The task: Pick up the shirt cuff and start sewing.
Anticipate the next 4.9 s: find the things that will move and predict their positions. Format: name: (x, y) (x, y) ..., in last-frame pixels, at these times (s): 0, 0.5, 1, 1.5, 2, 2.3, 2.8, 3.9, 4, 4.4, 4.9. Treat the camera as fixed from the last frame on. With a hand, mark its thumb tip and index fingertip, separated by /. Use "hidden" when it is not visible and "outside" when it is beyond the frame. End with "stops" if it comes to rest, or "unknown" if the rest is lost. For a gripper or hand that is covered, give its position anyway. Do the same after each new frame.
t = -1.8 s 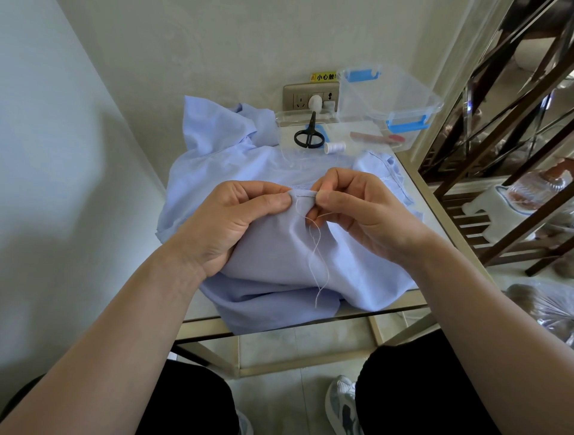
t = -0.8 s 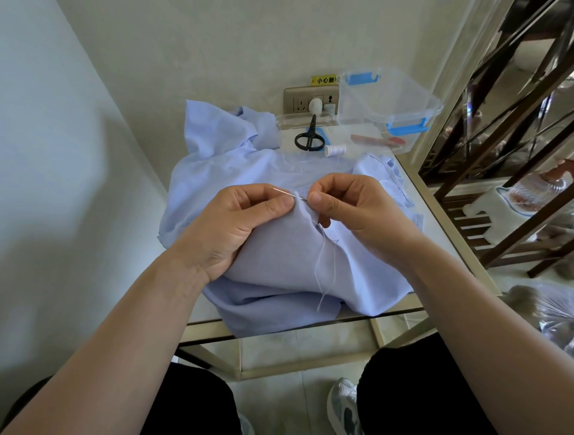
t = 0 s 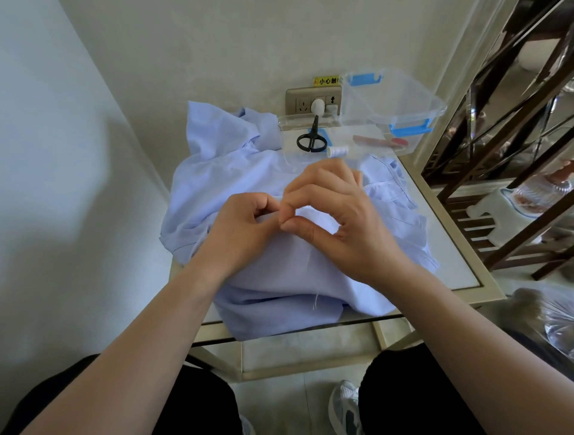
sewing needle with white thread: (292, 198) (294, 202) (297, 205) (292, 203) (286, 201) (317, 169) (319, 161) (317, 160) (310, 154) (298, 187) (306, 206)
left hand: (295, 211)/(287, 230) (266, 184)/(270, 194) (273, 186)/(277, 201) (272, 186)/(277, 199) (282, 190)/(286, 203) (284, 192)/(287, 201) (285, 195)/(288, 199) (281, 193)/(286, 196) (283, 196)/(288, 198) (290, 200)/(294, 204) (287, 202)/(288, 209)
right hand: (284, 214)/(284, 220) (306, 273)/(306, 279) (289, 209)/(298, 211) (282, 233)/(290, 235) (289, 212)/(296, 222) (323, 187)/(313, 176) (331, 183)/(322, 183) (324, 176)/(316, 175) (318, 171)/(322, 177) (313, 195)/(317, 203) (324, 212)/(325, 217)

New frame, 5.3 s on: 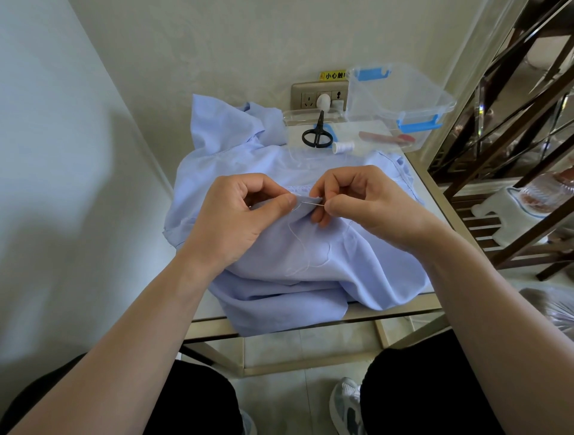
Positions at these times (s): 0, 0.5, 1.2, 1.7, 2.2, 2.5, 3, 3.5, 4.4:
sewing needle with white thread: (312, 204) (308, 206) (307, 197) (306, 201) (311, 201) (310, 199) (309, 202) (302, 203) (290, 198)
left hand: (293, 198)/(294, 205) (298, 202)/(291, 207) (292, 198)/(291, 201) (295, 198)/(297, 206) (292, 201)/(304, 206) (292, 201)/(304, 205) (296, 202)/(309, 205) (303, 202)/(309, 212) (302, 198)/(308, 205)
right hand: (327, 208)/(332, 216) (321, 211)/(327, 216) (320, 201)/(324, 207) (318, 202)/(322, 210) (321, 203)/(326, 206) (320, 202)/(324, 207) (322, 202)/(324, 205) (318, 200)/(320, 207) (315, 202)/(316, 205)

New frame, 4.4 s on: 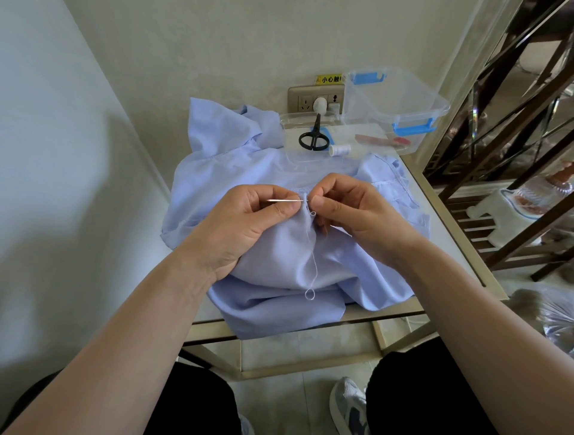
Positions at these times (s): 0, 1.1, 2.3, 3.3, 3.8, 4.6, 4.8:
sewing needle with white thread: (287, 200) (391, 331) (309, 190) (298, 185) (310, 206) (309, 210) (307, 211)
left hand: (299, 201)/(305, 207) (274, 182)/(280, 197) (285, 184)/(290, 198) (297, 198)/(297, 204) (287, 203)/(288, 213) (290, 202)/(289, 212) (296, 205)/(286, 213)
right hand: (312, 204)/(313, 207) (355, 315)/(349, 314) (288, 203)/(304, 208) (313, 190)/(319, 200) (326, 211)/(332, 212) (324, 216)/(332, 218) (317, 218)/(328, 217)

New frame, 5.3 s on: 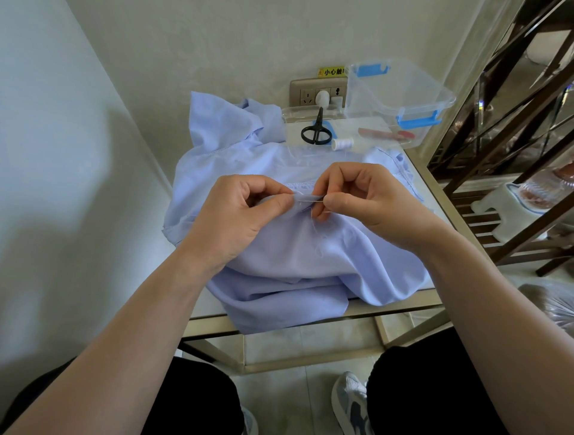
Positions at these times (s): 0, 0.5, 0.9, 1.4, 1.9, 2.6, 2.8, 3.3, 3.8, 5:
sewing needle with white thread: (310, 201) (312, 198) (312, 197) (294, 201) (291, 202) (356, 289) (385, 327) (345, 245) (316, 187) (300, 186)
left hand: (291, 198)/(294, 204) (290, 200)/(300, 203) (293, 199)/(303, 201) (301, 203)/(309, 211) (301, 200)/(306, 209) (282, 188)/(289, 201) (278, 180)/(285, 188) (284, 180)/(289, 190) (281, 179)/(285, 189) (289, 196)/(290, 199)
right hand: (325, 203)/(330, 206) (326, 198)/(329, 202) (326, 197)/(329, 201) (312, 201)/(316, 207) (311, 197)/(313, 199) (294, 204)/(303, 205) (348, 312)/(341, 313) (293, 208)/(305, 211) (301, 212)/(311, 219) (312, 193)/(315, 200)

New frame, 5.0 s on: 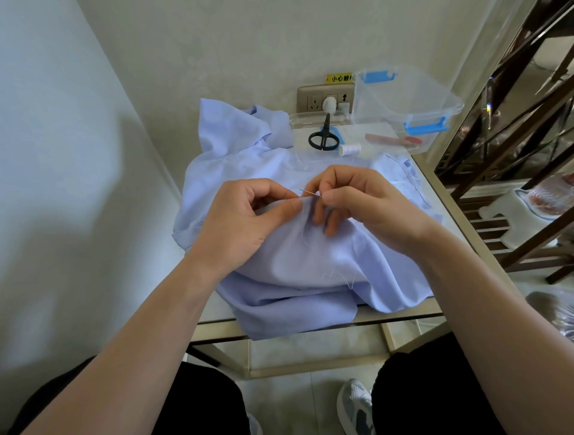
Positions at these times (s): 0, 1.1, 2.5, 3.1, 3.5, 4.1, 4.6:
sewing needle with white thread: (309, 192) (315, 209) (316, 207) (307, 209) (311, 196) (295, 206) (304, 196)
left hand: (299, 202)/(300, 205) (299, 204)/(298, 208) (298, 207)/(305, 211) (310, 209)/(316, 212) (305, 198)/(309, 207) (310, 205)/(315, 213) (300, 202)/(303, 214)
right hand: (322, 199)/(324, 206) (330, 215)/(336, 213) (328, 209)/(333, 210) (321, 208)/(324, 212) (325, 201)/(325, 205) (314, 206)/(320, 201) (299, 206)/(300, 206)

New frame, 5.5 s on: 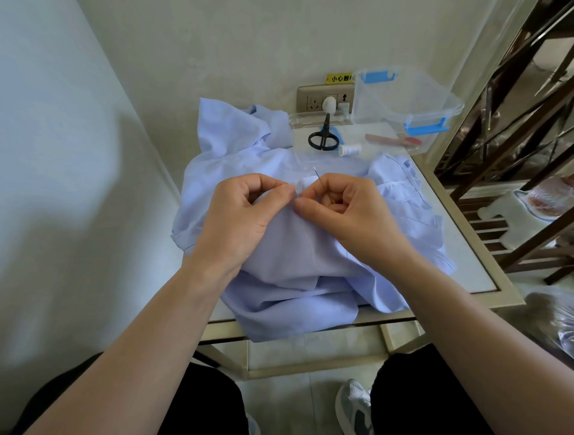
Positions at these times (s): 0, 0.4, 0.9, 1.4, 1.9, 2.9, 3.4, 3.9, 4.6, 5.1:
sewing needle with white thread: (319, 178) (315, 181) (309, 183) (302, 186) (319, 212) (316, 215) (314, 206) (314, 208) (298, 204) (293, 209)
left hand: (293, 184)/(295, 195) (288, 182)/(290, 193) (290, 184)/(293, 192) (297, 197)/(300, 202) (296, 205)/(295, 213) (305, 211)/(300, 217) (296, 204)/(301, 207) (309, 209)/(311, 210) (309, 206)/(313, 212) (309, 207)/(317, 217)
right hand: (296, 203)/(306, 211) (300, 239)/(310, 241) (330, 185)/(316, 179) (319, 195)/(326, 202) (331, 218)/(342, 221) (330, 220)/(344, 225) (329, 209)/(332, 212) (328, 208)/(332, 215) (322, 208)/(321, 212) (319, 208)/(319, 208)

